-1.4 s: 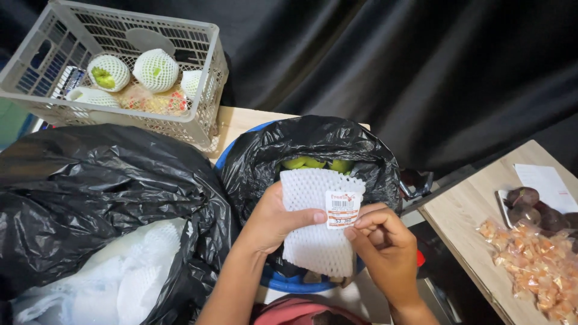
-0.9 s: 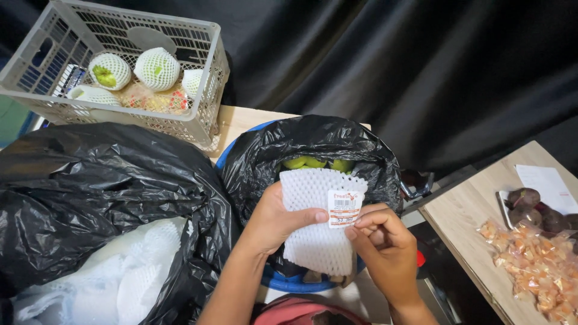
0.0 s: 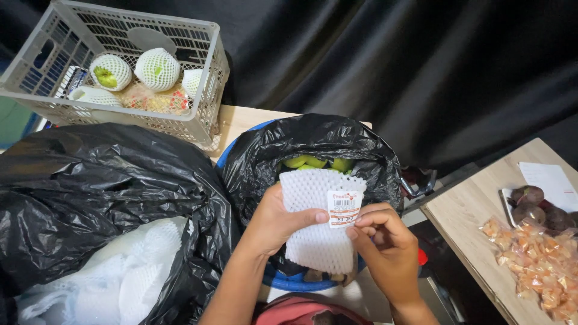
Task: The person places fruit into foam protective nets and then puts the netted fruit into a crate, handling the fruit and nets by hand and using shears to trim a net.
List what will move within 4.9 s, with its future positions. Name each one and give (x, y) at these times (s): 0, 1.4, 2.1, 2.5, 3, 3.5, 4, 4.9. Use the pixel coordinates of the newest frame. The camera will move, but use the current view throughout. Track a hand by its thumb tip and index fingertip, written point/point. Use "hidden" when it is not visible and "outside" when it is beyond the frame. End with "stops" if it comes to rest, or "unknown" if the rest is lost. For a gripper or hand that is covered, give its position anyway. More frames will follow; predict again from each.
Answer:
white foam net sleeve: (316, 219) (318, 207) (330, 210) (330, 212) (326, 217) (323, 237) (322, 235) (306, 221)
white barcode sticker: (343, 209) (348, 201) hidden hidden hidden hidden hidden (372, 212)
left hand: (328, 217)/(324, 181) (334, 214)/(323, 192) (339, 220)/(337, 208) (337, 224)/(339, 209) (337, 218)/(330, 220) (327, 217)/(329, 214) (337, 222)/(328, 226) (294, 198)/(290, 181)
right hand: (351, 229)/(358, 227) (340, 224)/(345, 218) (345, 214)/(352, 210) (349, 217)/(350, 215) (353, 212)/(351, 222) (356, 220)/(359, 228) (353, 220)/(355, 230) (404, 212)/(398, 216)

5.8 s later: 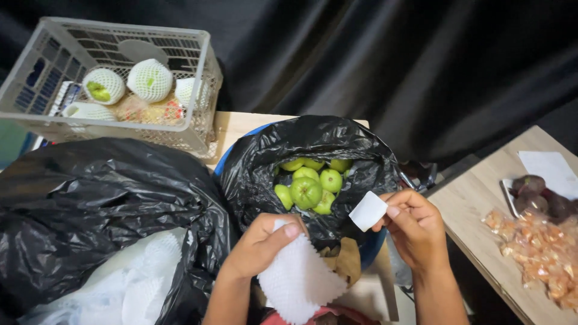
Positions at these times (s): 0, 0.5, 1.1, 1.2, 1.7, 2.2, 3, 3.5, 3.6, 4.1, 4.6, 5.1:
white foam net sleeve: (296, 275) (294, 277) (300, 260) (301, 258) (295, 228) (311, 294) (294, 290) (281, 288) (278, 287) (296, 270) (291, 257) (324, 274)
white barcode sticker: (368, 210) (468, 205) (457, 217) stops
large green guava: (306, 192) (306, 192) (306, 192) (306, 192) (306, 192) (306, 190) (308, 189) (326, 196) (325, 196) (346, 199) (353, 238) (359, 212)
left hand: (298, 227)/(304, 245) (294, 226)/(296, 250) (293, 213)/(298, 238) (293, 209)/(300, 234) (281, 187)/(283, 185) (316, 271)/(307, 270) (268, 294)/(267, 302) (271, 291)/(261, 297) (293, 255)/(290, 281) (302, 211)/(287, 191) (296, 191)/(301, 210) (316, 248)/(320, 245)
right hand: (388, 210)/(387, 213) (483, 212)/(481, 212) (446, 224)/(445, 223) (439, 225)/(442, 227) (427, 222)/(418, 221) (302, 212)/(308, 177) (302, 201)/(316, 174) (349, 194)/(323, 187) (347, 197)/(324, 187) (368, 206)/(343, 189) (387, 235)/(341, 215) (385, 227)/(346, 195)

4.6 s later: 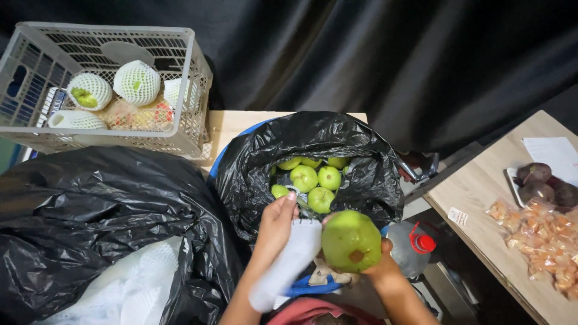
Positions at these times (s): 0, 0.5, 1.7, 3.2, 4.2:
white foam net sleeve: (287, 264) (319, 284) (295, 226) (303, 191) (354, 245)
large green guava: (350, 241) (356, 220) (349, 214) (328, 219) (341, 220)
left hand: (290, 195)/(297, 215) (311, 257)/(315, 254) (305, 233)/(310, 243) (335, 219)/(336, 215) (330, 216)/(323, 213)
right hand: (386, 237)/(338, 218) (382, 234)/(341, 199) (359, 235)/(351, 189) (341, 235)/(332, 193) (358, 212)/(334, 202)

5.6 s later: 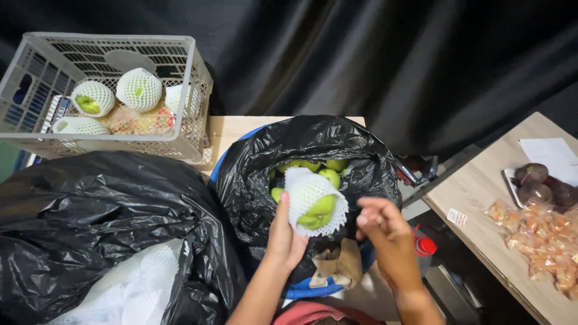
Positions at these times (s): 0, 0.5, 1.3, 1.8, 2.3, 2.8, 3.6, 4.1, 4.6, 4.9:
white foam net sleeve: (312, 199) (337, 201) (347, 201) (352, 203) (336, 209) (305, 213) (312, 213) (330, 217) (336, 215) (348, 206)
large green guava: (313, 204) (341, 208) (346, 204) (351, 203) (335, 207) (303, 209) (310, 208) (328, 210) (334, 208) (344, 198)
left hand: (284, 195)/(307, 185) (356, 245)/(301, 190) (340, 242)/(343, 231) (328, 239)/(331, 212) (349, 242)/(302, 184) (325, 231)/(277, 188) (318, 225)/(282, 189) (335, 255)/(353, 225) (332, 263)/(366, 245) (330, 249)/(341, 230)
right hand: (361, 218)/(360, 203) (336, 228)/(332, 197) (344, 236)/(345, 224) (344, 224)/(345, 207) (345, 239)/(358, 185) (340, 224)/(334, 209) (312, 252)/(347, 196) (338, 231)/(361, 194) (350, 218)/(361, 195) (345, 222)/(350, 198)

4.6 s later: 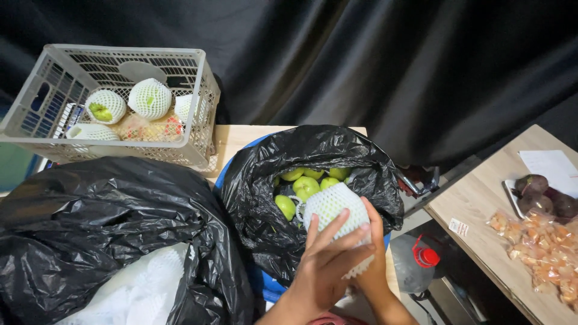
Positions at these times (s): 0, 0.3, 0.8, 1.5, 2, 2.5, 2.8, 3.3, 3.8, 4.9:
white foam net sleeve: (339, 221) (350, 213) (329, 222) (299, 208) (289, 207) (273, 193) (268, 195) (273, 199) (280, 202) (279, 198)
large green guava: (336, 215) (346, 205) (321, 221) (292, 213) (280, 212) (266, 199) (260, 202) (265, 204) (272, 205) (272, 201)
black-handled shears: hidden hidden hidden hidden hidden (343, 233) (337, 248) (336, 254) (325, 255) (325, 252)
left hand: (334, 269)/(368, 251) (332, 254)/(343, 235) (297, 224)/(294, 184) (269, 206)/(272, 195) (262, 204)/(275, 196) (244, 194)/(261, 188) (239, 197)/(256, 191) (260, 198)/(256, 190) (274, 199)/(260, 186) (268, 194)/(265, 187)
right hand: (352, 225)/(363, 203) (347, 229)/(352, 205) (333, 230)/(322, 219) (318, 233)/(328, 218) (326, 235)/(325, 222) (363, 260)/(346, 238) (377, 245)/(329, 256) (367, 290)/(323, 262) (345, 301)/(320, 254) (325, 292)/(317, 267)

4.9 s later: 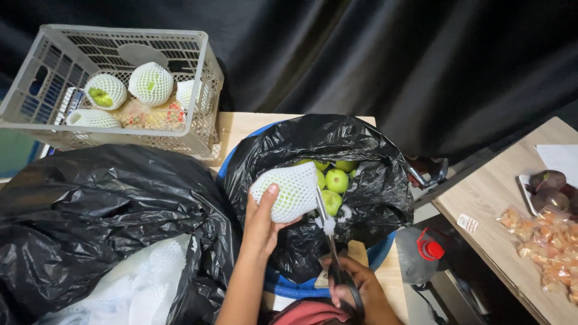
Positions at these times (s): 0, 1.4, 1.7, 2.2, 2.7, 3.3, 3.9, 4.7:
white foam net sleeve: (285, 191) (289, 196) (274, 189) (279, 194) (279, 191) (289, 194) (290, 191) (287, 196)
large green guava: (278, 195) (282, 199) (266, 193) (271, 197) (271, 194) (281, 197) (284, 193) (281, 197)
left hand: (274, 188)/(271, 179) (283, 198)/(271, 177) (261, 190)/(262, 174) (272, 200)/(258, 173) (263, 195)/(270, 184) (277, 201)/(273, 183) (279, 211)/(275, 185) (270, 203)/(275, 189)
right hand: (331, 290)/(323, 263) (330, 279)/(323, 253) (330, 295)/(318, 260) (317, 280)/(315, 258) (318, 280)/(316, 257) (316, 272)/(317, 253) (319, 274)/(318, 251) (318, 282)/(315, 250)

